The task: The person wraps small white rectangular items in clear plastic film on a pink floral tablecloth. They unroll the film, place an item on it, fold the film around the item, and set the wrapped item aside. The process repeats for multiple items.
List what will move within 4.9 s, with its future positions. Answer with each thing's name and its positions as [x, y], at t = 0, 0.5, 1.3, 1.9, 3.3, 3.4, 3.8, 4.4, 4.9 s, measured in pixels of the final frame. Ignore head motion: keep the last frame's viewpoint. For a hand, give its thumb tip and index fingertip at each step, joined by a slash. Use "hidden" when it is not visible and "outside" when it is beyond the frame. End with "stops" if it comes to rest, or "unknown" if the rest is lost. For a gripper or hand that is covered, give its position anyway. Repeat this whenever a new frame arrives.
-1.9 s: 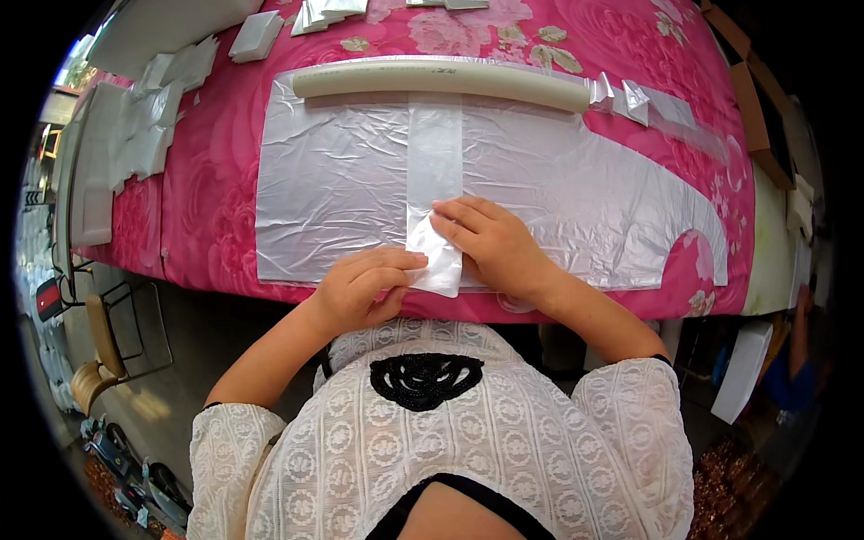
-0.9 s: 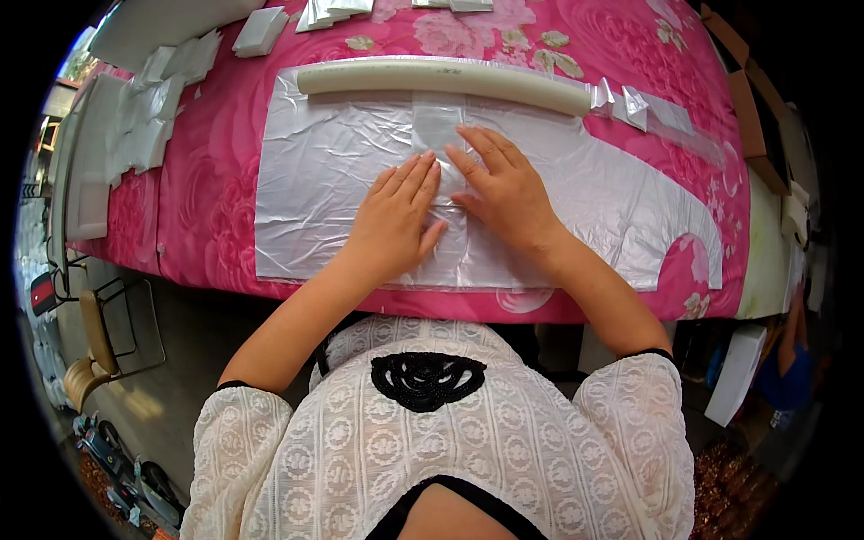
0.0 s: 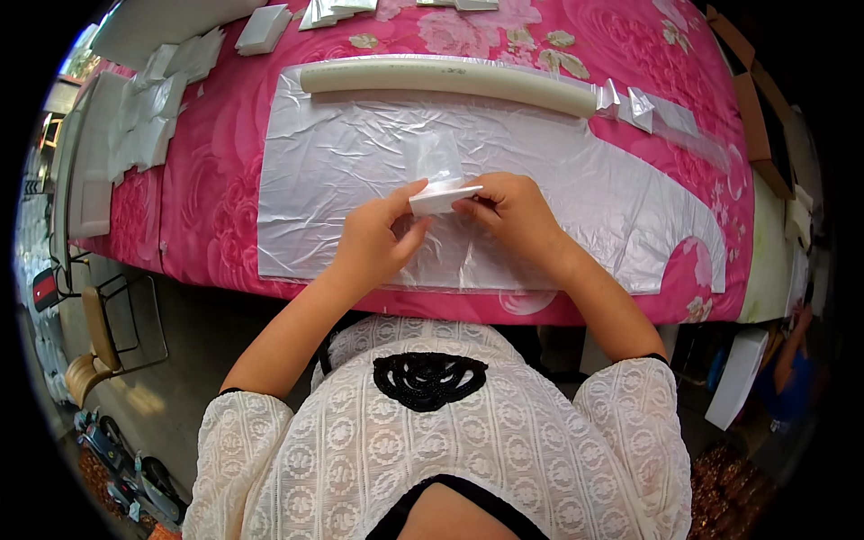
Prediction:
folded clear plastic apron: [439, 186] [431, 165] [412, 162] [352, 212] hidden hidden hidden hidden hidden
small stack of folded plastic packets: [459, 4] [459, 4] [459, 4] [459, 4] outside [407, 2] [192, 110] stops
neat stack of folded plastic packets: [263, 30] [263, 30] [263, 30] [263, 30] [263, 30] [263, 30] [263, 30] [288, 45] [173, 185]
fanned stack of folded plastic packets: [336, 11] [336, 11] [336, 11] [336, 11] [336, 11] [336, 11] [336, 11] [325, 9] [320, 18]
left hand: [420, 226]/[420, 185] [418, 185]/[392, 125] [374, 277]/[380, 257] [331, 233]/[324, 206] [416, 3]/outside [397, 4]/outside [186, 90]/[169, 72] [303, 35]/[277, 38] [175, 181]/[175, 169]
right hand: [463, 202]/[461, 197] [448, 163]/[470, 186] [380, 200]/[377, 145] [381, 187]/[379, 179] [445, 25]/[441, 7] [440, 28]/[436, 9] [435, 48]/[432, 35] [333, 19]/[366, 9] [333, 25]/[348, 18]

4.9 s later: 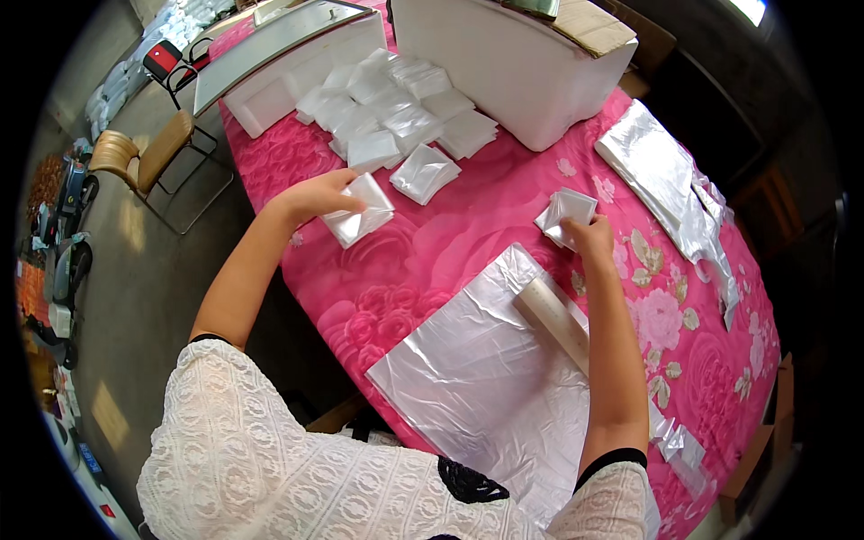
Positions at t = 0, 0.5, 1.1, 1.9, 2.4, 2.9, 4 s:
white plastic tube: [587, 348] [587, 348] [587, 348] [587, 348] [587, 348] [587, 348] [579, 481]
neat stack of folded plastic packets: [358, 209] [282, 160] [288, 122] [286, 120] [286, 120] hidden hidden
fanned stack of folded plastic packets: [567, 216] [571, 218] [567, 215] [308, 142] [306, 132] [303, 124] [368, 289]
clear plastic apron: [527, 412] [527, 412] [527, 412] [527, 412] [527, 412] [527, 412] [559, 423]
left hand: [362, 208]/[365, 191] [285, 160]/[285, 134] [308, 129]/[291, 109] [303, 139]/[287, 130] [328, 142]/[291, 123] [339, 131]/[300, 99] [530, 532]/[568, 506]
right hand: [564, 221]/[574, 222] [573, 226]/[588, 224] [575, 227]/[586, 223] [468, 334]/[478, 313] [494, 373]/[502, 355] [506, 386]/[515, 368] [639, 535]/[646, 531]

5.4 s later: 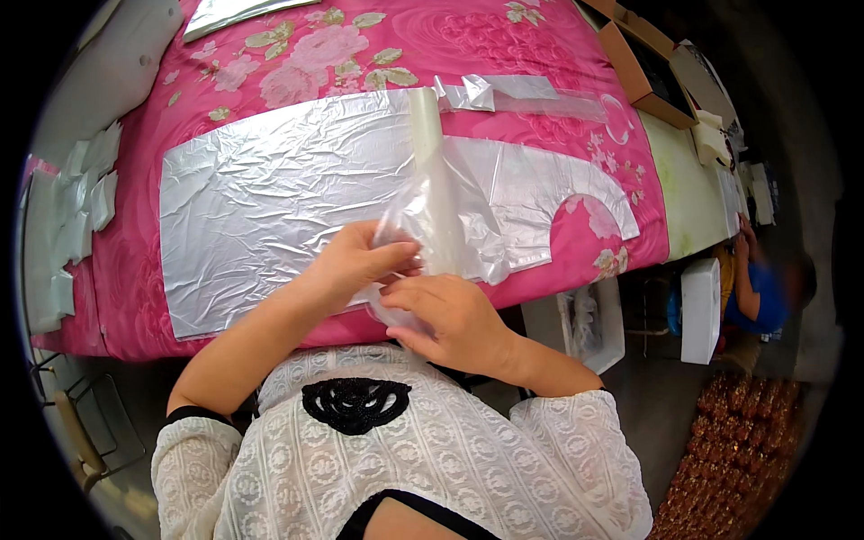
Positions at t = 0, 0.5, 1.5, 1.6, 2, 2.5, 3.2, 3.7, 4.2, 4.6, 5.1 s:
white plastic tube: [440, 216] [440, 216] [440, 216] [440, 216] [440, 216] [421, 219] [415, 218] [415, 218] [415, 218] [415, 218] [303, 245]
clear plastic apron: [398, 216] [323, 221] [365, 220] [374, 218] [330, 223] [331, 207] [320, 208] [323, 199] [285, 198] [251, 227] [277, 229]
left hand: [414, 245]/[417, 249] [309, 271]/[308, 276] [284, 247]/[274, 254] [267, 244]/[257, 248] [231, 236]/[229, 234] [293, 212]/[300, 170] [395, 253]/[389, 197] [400, 252]/[391, 200] [404, 251]/[393, 198] [396, 245]/[389, 192] [181, 307]/[181, 276]
right hand: [398, 327]/[396, 301] [339, 299]/[350, 271] [564, 205]/[559, 202] [607, 189]/[601, 187] [482, 274]/[503, 275] [428, 335]/[448, 328] [406, 91]/[400, 109] [629, 59]/[614, 45] [183, 180]/[187, 149] [265, 239]/[241, 207] [227, 307]/[231, 301]

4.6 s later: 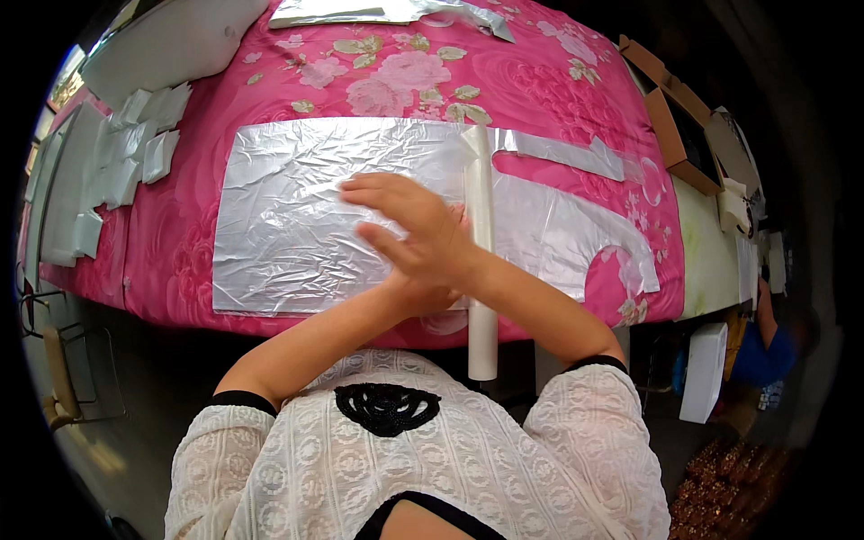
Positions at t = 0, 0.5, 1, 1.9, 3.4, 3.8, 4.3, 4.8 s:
white plastic tube: [482, 246] [382, 247] [235, 233] [308, 254] [386, 247] [381, 241] [520, 168] [395, 178]
clear plastic apron: [351, 216] [366, 225] [233, 228] [314, 231] [392, 211] [384, 208] [382, 222] [385, 235]
left hand: [461, 268]/[467, 219] [238, 273]/[247, 243] [260, 339]/[235, 315] [284, 333]/[297, 338] [350, 285]/[357, 248] [391, 352]/[392, 280] [387, 352]/[397, 281] [387, 351]/[403, 298]
right hand: [361, 231]/[346, 195] [299, 285]/[294, 281] [209, 265]/[205, 240] [300, 201]/[311, 192] [431, 126]/[433, 131] [418, 168]/[425, 132] [513, 174]/[526, 151] [404, 190]/[393, 160]

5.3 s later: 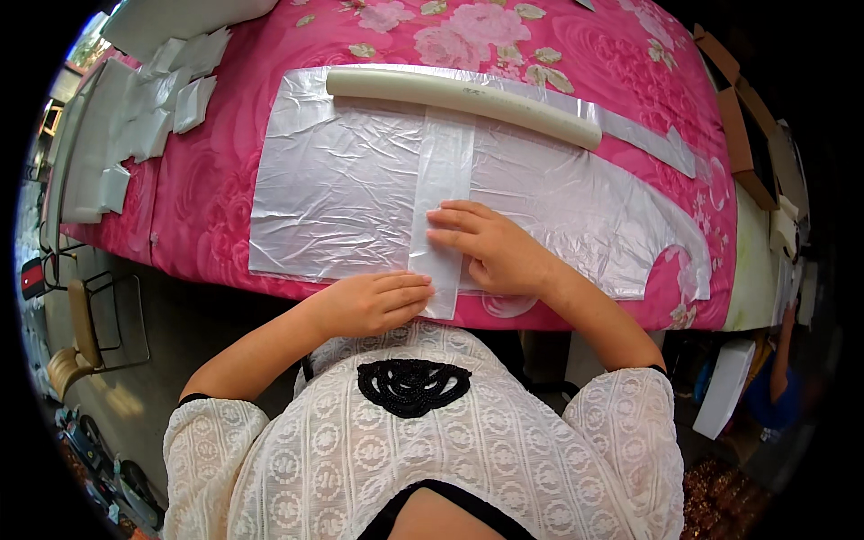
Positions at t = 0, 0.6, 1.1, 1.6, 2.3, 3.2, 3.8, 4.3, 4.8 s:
white plastic tube: [470, 99] [470, 99] [470, 99] [470, 99] [470, 99] [470, 99] [470, 99] [472, 98] [502, 201]
clear plastic apron: [440, 209] [444, 216] [447, 171] [451, 164] [436, 180] [435, 167] [289, 295] [198, 172] [198, 172]
left hand: [406, 315]/[424, 304] [419, 242]/[428, 198] [443, 240]/[439, 182] [425, 204]/[444, 168] [416, 200]/[410, 160] [409, 258]/[411, 214] [285, 287]/[282, 286] [294, 144]/[288, 97] [516, 262]/[526, 201]
right hand: [470, 252]/[436, 231] [462, 216]/[458, 204] [459, 196]/[476, 173] [479, 178]/[451, 152] [458, 195]/[458, 200] [422, 193]/[419, 144] [316, 289]/[310, 271] [524, 134]/[528, 94] [574, 234]/[587, 195]

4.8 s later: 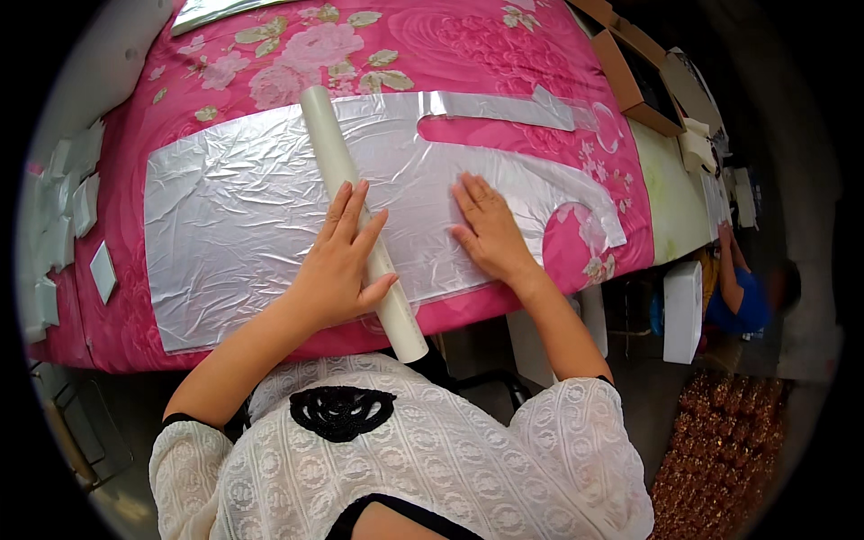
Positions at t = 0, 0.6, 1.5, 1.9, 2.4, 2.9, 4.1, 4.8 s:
white plastic tube: [358, 223] [409, 235] [398, 237] [416, 240] [415, 239] [407, 240] [407, 240] [393, 250]
clear plastic apron: [391, 209] [419, 214] [316, 219] [309, 221] [304, 220] [297, 214] [278, 221] [267, 233]
left hand: [390, 277]/[383, 215] [433, 289]/[442, 236] [178, 242]/[179, 226] [378, 251]/[388, 199] [394, 255]/[384, 204] [394, 257]/[390, 206] [292, 237]/[275, 194] [278, 259]/[264, 214]
right hand: [453, 228]/[457, 185] [576, 204]/[585, 208] [411, 346]/[437, 343] [426, 347]/[449, 348] [416, 247]/[432, 248] [532, 86]/[520, 76] [433, 101]/[435, 86] [423, 284]/[410, 225]

